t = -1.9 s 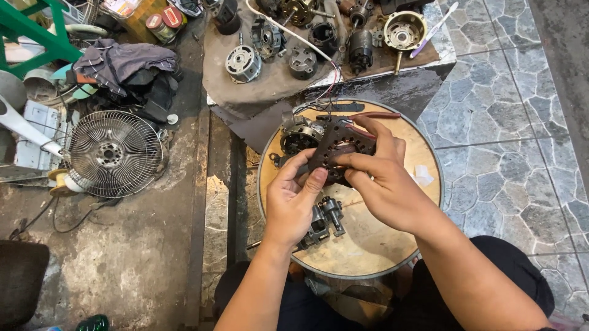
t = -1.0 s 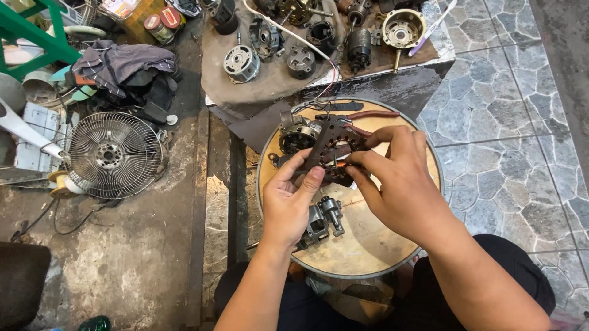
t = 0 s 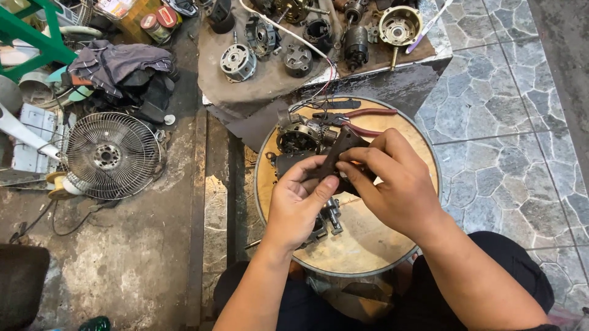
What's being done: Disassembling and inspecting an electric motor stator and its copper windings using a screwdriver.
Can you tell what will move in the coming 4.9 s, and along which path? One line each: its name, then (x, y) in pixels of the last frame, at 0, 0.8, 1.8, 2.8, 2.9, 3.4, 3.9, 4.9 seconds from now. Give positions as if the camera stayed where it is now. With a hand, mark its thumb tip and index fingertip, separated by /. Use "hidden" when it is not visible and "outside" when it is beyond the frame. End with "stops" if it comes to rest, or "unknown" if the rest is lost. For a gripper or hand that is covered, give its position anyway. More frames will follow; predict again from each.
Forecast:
square dark metal motor stator core: (347, 159) (341, 152) (336, 160) (332, 162) (334, 161) (335, 153) stops
left hand: (335, 183)/(330, 160) (326, 176)/(315, 155) (318, 175)/(312, 158) (313, 170)/(308, 155) (313, 172)/(308, 155) (314, 173)/(311, 153) (316, 174)/(311, 152) (322, 173)/(316, 151)
right hand: (343, 162)/(348, 153) (343, 183)/(343, 176) (350, 169)/(330, 166) (340, 172)/(327, 162) (341, 170)/(327, 161) (335, 182)/(326, 161) (341, 179)/(327, 164) (343, 167)/(340, 163)

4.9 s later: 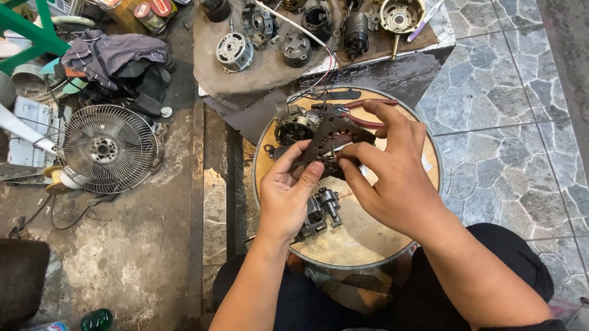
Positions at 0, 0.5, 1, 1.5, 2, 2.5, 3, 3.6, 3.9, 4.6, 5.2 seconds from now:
square dark metal motor stator core: (336, 146) (338, 144) (339, 144) (334, 139) (332, 136) (328, 134) (324, 133) (320, 132) (319, 135) (313, 136) (311, 132)
left hand: (321, 166)/(315, 143) (323, 167)/(316, 144) (327, 170)/(319, 146) (314, 162)/(310, 139) (311, 163)/(304, 139) (311, 163)/(304, 140) (308, 162)/(299, 141) (312, 167)/(297, 149) (317, 171)/(297, 153) (315, 170)/(291, 151) (308, 166)/(292, 148)
right hand: (343, 159)/(340, 155) (350, 161)/(353, 149) (337, 172)/(337, 164) (336, 177)/(333, 168) (338, 175)/(333, 167) (337, 174)/(334, 166) (337, 174)/(337, 166) (333, 173)/(333, 169) (335, 170)/(336, 165) (334, 167)/(334, 167) (325, 180)/(323, 173)

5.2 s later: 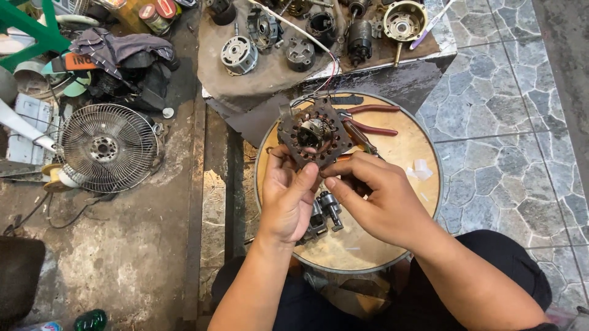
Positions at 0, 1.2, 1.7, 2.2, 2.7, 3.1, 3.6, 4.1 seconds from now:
square dark metal motor stator core: (316, 134) (317, 136) (324, 136) (318, 133) (330, 144) (342, 163) (339, 166) (336, 155)
left hand: (312, 169)/(296, 150) (315, 165)/(301, 151) (324, 171)/(310, 140) (312, 164)/(302, 137) (321, 169)/(311, 139) (326, 172)/(324, 146) (317, 167)/(322, 145) (316, 163)/(315, 137)
right hand: (329, 183)/(327, 175) (323, 172)/(333, 173) (333, 173)/(341, 170) (327, 166)/(335, 160) (344, 172)/(341, 163) (352, 163)/(348, 158) (346, 165)/(345, 163) (349, 166)/(347, 155)

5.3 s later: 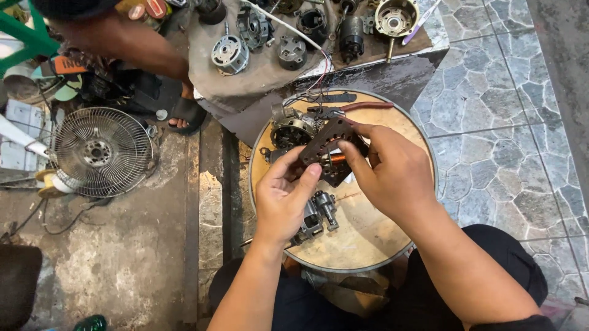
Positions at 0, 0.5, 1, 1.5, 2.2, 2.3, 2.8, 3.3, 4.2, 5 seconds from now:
square dark metal motor stator core: (335, 153) (326, 147) (336, 154) (341, 159) (338, 162) (338, 163) (336, 161) (337, 158) (344, 163) (333, 154)
left hand: (317, 170)/(310, 149) (306, 163)/(302, 144) (317, 171)/(312, 153) (324, 177)/(319, 155) (320, 176)/(316, 153) (318, 177)/(316, 153) (316, 175)/(314, 154) (319, 174)/(316, 150) (326, 178)/(325, 153) (313, 170)/(308, 146)
right hand: (343, 142)/(354, 132) (337, 164)/(337, 159) (338, 156)/(344, 156) (343, 152)/(349, 156) (338, 157)/(340, 160) (338, 159)/(338, 158) (350, 155)/(335, 162) (350, 172)/(328, 165) (352, 182)/(340, 173) (337, 177)/(328, 166)

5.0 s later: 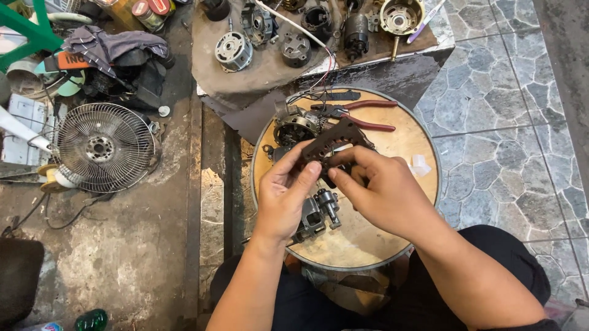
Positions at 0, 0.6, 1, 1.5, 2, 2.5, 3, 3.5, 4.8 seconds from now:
square dark metal motor stator core: (337, 152) (336, 152) (338, 152) (342, 158) (347, 159) (343, 160) (346, 161) (337, 159) (331, 151)
left hand: (316, 167)/(312, 143) (317, 165)/(310, 140) (323, 167)/(316, 143) (329, 174)/(321, 149) (330, 179)/(322, 154) (332, 178)/(326, 157) (338, 183)/(330, 156) (326, 173)/(319, 152) (311, 169)/(308, 144)
right hand: (340, 175)/(332, 164) (344, 166)/(341, 162) (340, 171)/(335, 165) (345, 153)/(338, 150) (344, 157)/(353, 119) (337, 162)/(338, 124) (340, 167)/(341, 128) (341, 164)/(337, 150) (340, 165)/(322, 154)

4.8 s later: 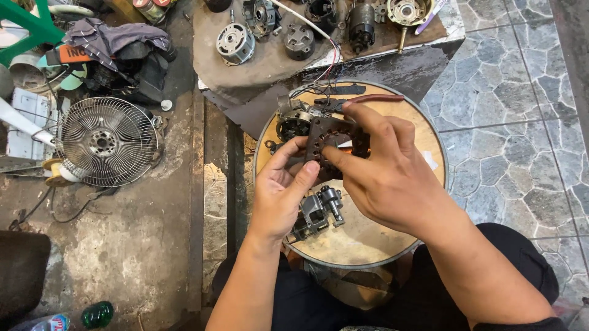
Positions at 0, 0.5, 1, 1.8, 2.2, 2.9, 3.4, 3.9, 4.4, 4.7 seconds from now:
square dark metal motor stator core: (336, 148) (337, 148) (338, 148) (338, 147) (341, 154) (346, 163) (334, 159) (335, 159) (333, 158) (331, 153)
left hand: (316, 167)/(312, 141) (314, 166)/(313, 141) (316, 164)/(313, 138) (323, 167)/(316, 141) (331, 174)/(325, 148) (332, 176)/(329, 151) (318, 169)/(316, 147) (320, 170)/(317, 148) (320, 169)/(317, 145) (314, 168)/(312, 142)
right hand: (345, 163)/(327, 152) (345, 165)/(327, 155) (346, 162)/(329, 160) (334, 162)/(333, 158) (335, 151)/(342, 145) (337, 165)/(342, 157) (344, 162)/(330, 158) (341, 163)/(332, 160) (340, 163)/(328, 158) (338, 172)/(320, 157)

